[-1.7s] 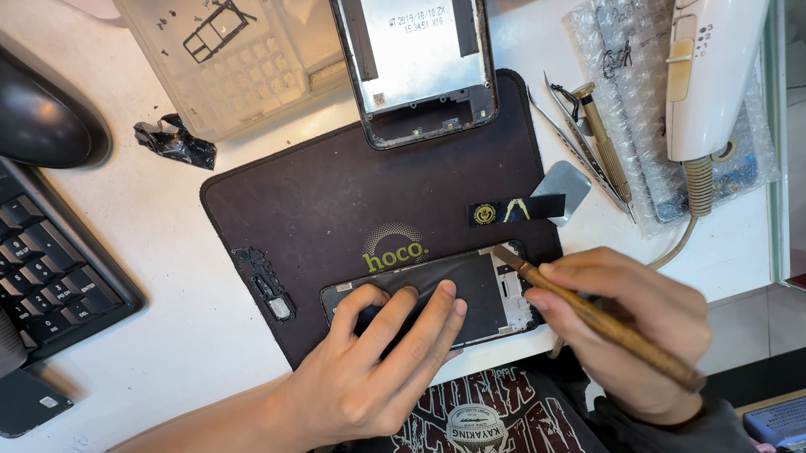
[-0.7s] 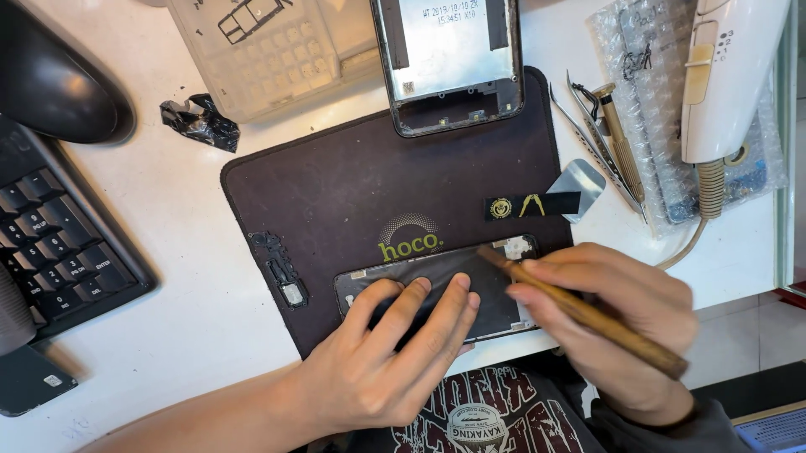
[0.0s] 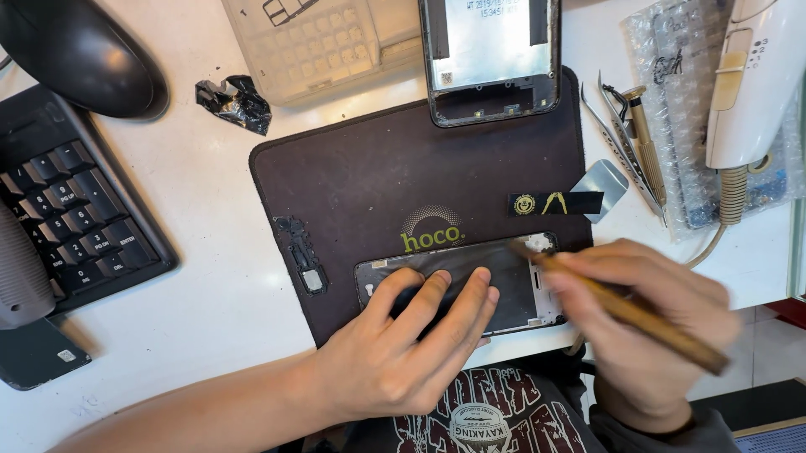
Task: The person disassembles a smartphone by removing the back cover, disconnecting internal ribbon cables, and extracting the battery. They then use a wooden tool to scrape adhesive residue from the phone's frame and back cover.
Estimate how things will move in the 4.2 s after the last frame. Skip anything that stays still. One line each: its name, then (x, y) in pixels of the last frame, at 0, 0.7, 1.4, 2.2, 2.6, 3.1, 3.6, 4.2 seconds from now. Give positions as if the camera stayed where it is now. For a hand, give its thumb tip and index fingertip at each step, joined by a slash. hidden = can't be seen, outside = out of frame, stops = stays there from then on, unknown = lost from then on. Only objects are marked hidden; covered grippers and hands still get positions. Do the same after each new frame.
wooden-handled scraper tool: (617, 306) (600, 309) (580, 306) (518, 315) (522, 319) (520, 317) (528, 315) (584, 256)
left hand: (474, 333)/(488, 291) (466, 331)/(486, 291) (468, 332)/(487, 287) (473, 335)/(474, 291) (475, 333)/(470, 293) (474, 334)/(467, 294) (472, 329)/(475, 289) (469, 342)/(481, 293)
right hand: (548, 267)/(565, 251) (537, 271)/(552, 248) (502, 274)/(520, 249) (469, 286)/(483, 262) (468, 283)/(485, 262) (468, 289)/(483, 263) (474, 290)/(488, 259) (566, 265)/(566, 234)

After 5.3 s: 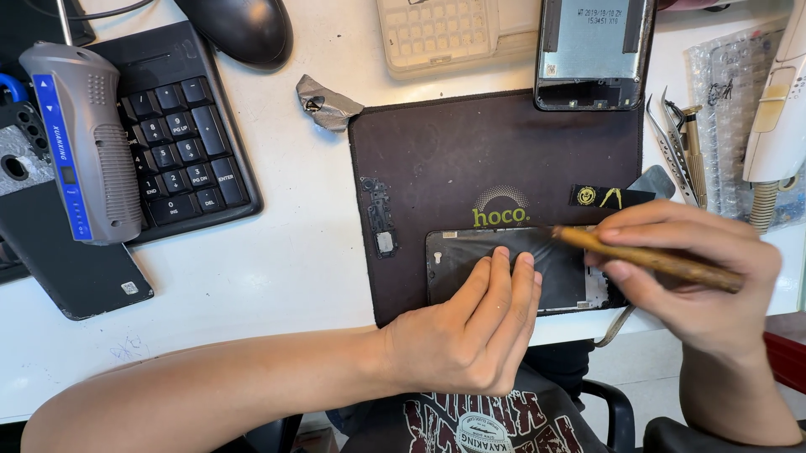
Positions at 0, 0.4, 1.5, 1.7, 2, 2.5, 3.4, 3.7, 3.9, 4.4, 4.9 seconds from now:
wooden-handled scraper tool: (636, 255) (611, 258) (610, 253) (606, 253) (592, 267) (580, 274) (579, 281) (595, 286) (599, 282) (597, 283) (556, 280)
right hand: (608, 255)/(608, 230) (588, 259)/(590, 232) (597, 249)/(599, 234) (596, 250)/(597, 235) (582, 261)/(590, 240) (570, 262)/(577, 249) (562, 265)/(573, 259) (573, 263)/(584, 258) (583, 264)/(593, 260) (571, 259)/(580, 255) (550, 271)/(559, 262)

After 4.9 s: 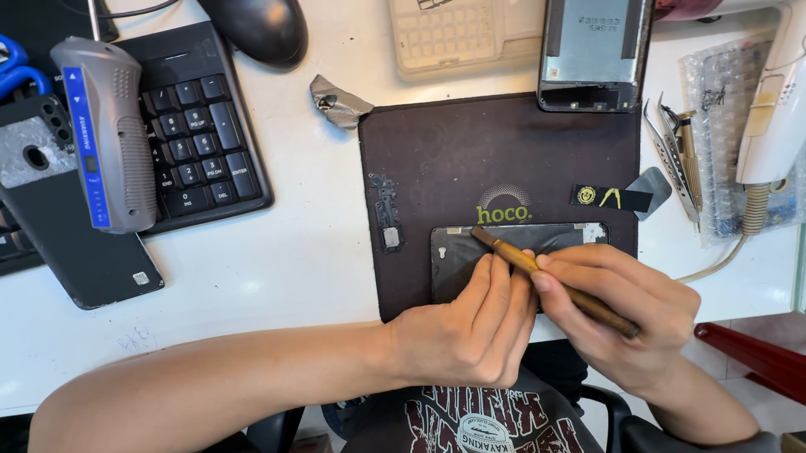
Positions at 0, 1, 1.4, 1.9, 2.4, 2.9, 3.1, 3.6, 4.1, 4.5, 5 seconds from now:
wooden-handled scraper tool: (555, 282) (563, 277) (560, 279) (561, 276) (560, 268) (556, 271) (548, 269) (563, 271) (540, 271) (550, 270) (555, 270)
right hand: (550, 272)/(558, 264) (551, 268)/(564, 252) (554, 282)/(566, 258) (558, 286)/(562, 253) (558, 286)/(553, 243) (551, 290)/(551, 251) (549, 290)/(552, 254) (552, 287)/(554, 251) (542, 290)/(546, 254) stops

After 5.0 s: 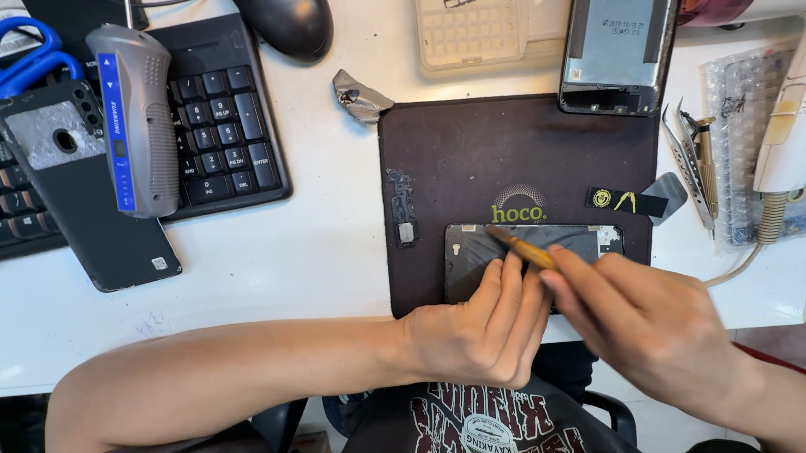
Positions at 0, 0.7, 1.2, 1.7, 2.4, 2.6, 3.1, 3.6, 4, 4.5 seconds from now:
wooden-handled scraper tool: (563, 269) (566, 278) (569, 273) (592, 268) (598, 266) (600, 258) (603, 267) (633, 251) (569, 264) (566, 261)
left hand: (522, 311)/(532, 270) (524, 307)/(540, 265) (526, 306)/(540, 266) (523, 306)/(543, 265) (524, 305)/(543, 266) (527, 312)/(538, 267) (534, 280)/(515, 240) (395, 176)/(382, 135) (503, 329)/(515, 277) (500, 331)/(520, 277)
right hand: (553, 288)/(558, 253) (571, 294)/(572, 257) (561, 278)/(566, 249) (590, 271)/(590, 244) (592, 266)/(602, 238) (591, 260)/(601, 232) (597, 272)/(607, 243) (625, 250)/(639, 224) (558, 270)/(564, 237) (553, 265)/(557, 236)

